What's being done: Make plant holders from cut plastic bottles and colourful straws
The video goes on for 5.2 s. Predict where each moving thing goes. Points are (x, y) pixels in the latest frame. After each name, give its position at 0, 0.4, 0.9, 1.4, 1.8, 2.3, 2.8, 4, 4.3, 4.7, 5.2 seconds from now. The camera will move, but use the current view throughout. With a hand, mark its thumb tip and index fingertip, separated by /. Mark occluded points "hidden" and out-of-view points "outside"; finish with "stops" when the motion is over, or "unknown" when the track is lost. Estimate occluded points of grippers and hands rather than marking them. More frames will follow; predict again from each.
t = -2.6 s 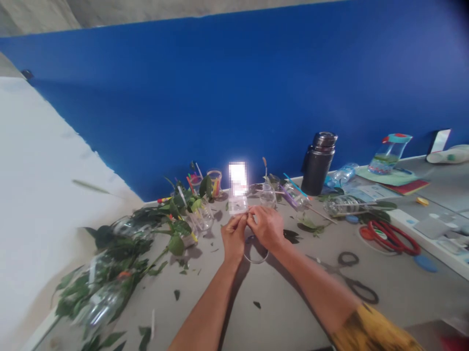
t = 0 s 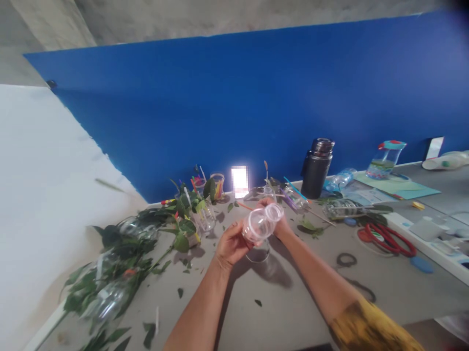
clear cut plastic bottle top: (262, 223) (265, 242) (276, 267) (259, 215) (262, 207) (263, 211) (258, 204) (256, 223) stops
white tape backing strip: hidden hidden (248, 201) outside hidden hidden hidden hidden hidden hidden hidden
left hand: (244, 222)/(246, 229) (245, 232)/(247, 239) (255, 245)/(254, 248) (245, 217)/(241, 225) (247, 219)/(249, 219) (245, 216)/(252, 212) (246, 212)/(249, 213) (256, 215)/(259, 222) (254, 214)/(257, 221) (258, 218)/(262, 226) (256, 217)/(258, 224)
right hand: (256, 204)/(258, 208) (260, 212)/(256, 221) (257, 202)/(255, 205) outside (276, 231)/(275, 225) (260, 228)/(258, 202) (269, 214)/(269, 211) (267, 218)/(265, 225) (266, 222)/(261, 223) (268, 223)/(269, 231) (277, 219)/(274, 220)

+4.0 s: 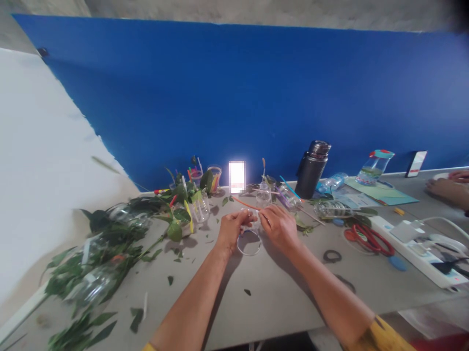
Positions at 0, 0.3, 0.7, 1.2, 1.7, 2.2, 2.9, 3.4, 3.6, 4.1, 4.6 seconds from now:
clear cut plastic bottle top: (251, 216) (251, 218) (252, 219) (250, 218) (257, 222) (238, 198) (232, 211) (238, 220) (251, 202) stops
white tape backing strip: hidden hidden hidden (261, 213) (281, 187) (267, 276) (238, 303) stops
left hand: (251, 209)/(253, 216) (249, 208)/(251, 215) (253, 212)/(256, 219) (251, 210)/(252, 218) (241, 210)/(239, 216) (224, 203)/(226, 207) (228, 204)/(225, 211) (248, 212)/(246, 218) (241, 206)/(242, 211) (245, 207)/(244, 207) (244, 210)/(246, 210)
right hand: (261, 213)/(259, 219) (260, 216)/(255, 217) (261, 218)/(262, 225) (270, 214)/(268, 216) (285, 202)/(288, 203) (275, 254)/(272, 253) (249, 251)/(250, 257) (259, 215)/(259, 224) (265, 209)/(265, 215) (259, 213)/(259, 218) (257, 215)/(256, 219)

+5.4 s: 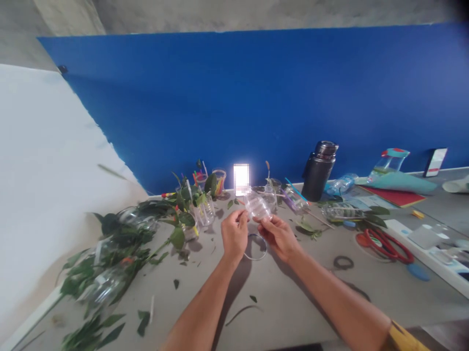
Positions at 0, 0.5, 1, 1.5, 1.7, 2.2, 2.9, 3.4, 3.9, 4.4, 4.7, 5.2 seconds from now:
clear cut plastic bottle top: (257, 206) (256, 207) (262, 204) (293, 220) (294, 219) (292, 218) (280, 223) (276, 214) (258, 212) (258, 212) (255, 207) (233, 206)
orange straw: (257, 211) (257, 211) (257, 211) (257, 211) (257, 211) (257, 211) (257, 211) (257, 211) (257, 211) (257, 211) (257, 211) (247, 206)
white tape backing strip: hidden (242, 206) (245, 209) (247, 211) (245, 274) outside hidden hidden hidden hidden hidden hidden
left hand: (246, 212)/(250, 214) (244, 217)/(247, 219) (245, 217)/(246, 216) (235, 215)/(236, 218) (240, 257)/(241, 266) outside (265, 309)/(272, 322) (253, 220)/(254, 220) (244, 218)/(244, 219) (244, 221)/(246, 224) (237, 218)/(239, 220) (226, 214)/(229, 211)
right hand: (261, 219)/(260, 221) (256, 222)/(258, 226) (272, 207)/(277, 214) (282, 207)/(282, 214) (283, 205)/(286, 213) (279, 203)/(285, 216) (275, 212)/(277, 216) (266, 220)/(266, 219) (263, 215)/(259, 223) (274, 206)/(274, 212) (278, 204)/(271, 213) (258, 217)/(253, 213)

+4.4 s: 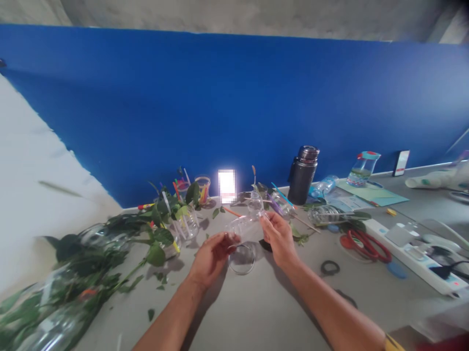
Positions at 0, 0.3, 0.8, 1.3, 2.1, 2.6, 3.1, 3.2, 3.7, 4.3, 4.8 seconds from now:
clear cut plastic bottle top: (244, 223) (241, 217) (218, 217) (216, 217) (215, 208) (215, 213) (216, 216) (217, 216) (232, 215) stops
orange straw: (232, 213) (232, 213) (235, 216) (235, 224) (241, 220) (237, 243) (250, 228) (238, 224) (240, 214) stops
left hand: (229, 234)/(232, 237) (222, 230)/(224, 233) (211, 226)/(213, 223) (209, 225)/(210, 223) (206, 223)/(208, 220) (209, 224)/(209, 221) (211, 224)/(212, 223) (212, 224)/(213, 223) (220, 228)/(223, 227) (229, 234)/(223, 230) (225, 232)/(219, 233)
right hand: (260, 216)/(260, 221) (265, 213)/(258, 222) (245, 226)/(241, 222) (244, 229)/(242, 230) (242, 217)/(241, 221) (232, 237)/(231, 235) (248, 223)/(239, 218) (240, 223)/(236, 217) (237, 214)/(240, 217) (237, 214)/(241, 218) (234, 215)/(242, 214)

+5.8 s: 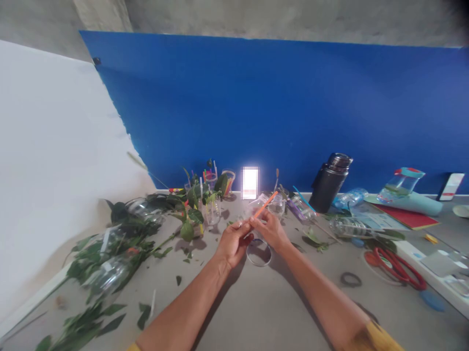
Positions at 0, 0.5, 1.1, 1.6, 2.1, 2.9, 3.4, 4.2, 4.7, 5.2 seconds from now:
clear cut plastic bottle top: (256, 208) (255, 207) (257, 209) (255, 212) (261, 212) (260, 215) (262, 217) (260, 214) (261, 215) (265, 212)
white straw: (328, 233) (328, 233) (328, 233) (328, 233) (328, 233) (328, 233) (328, 233) (331, 238) (332, 240) (308, 233)

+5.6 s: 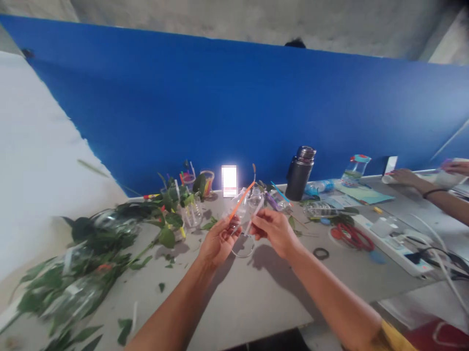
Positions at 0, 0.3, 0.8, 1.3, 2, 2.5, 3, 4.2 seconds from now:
white straw: (254, 216) (241, 210) (240, 208) (244, 204) (241, 209) (240, 207) (240, 206) (245, 207)
right hand: (249, 218)/(252, 222) (239, 210)/(242, 213) (240, 211)/(242, 209) (241, 206)/(246, 213) (238, 207)/(243, 211) (239, 205)/(243, 207) unknown

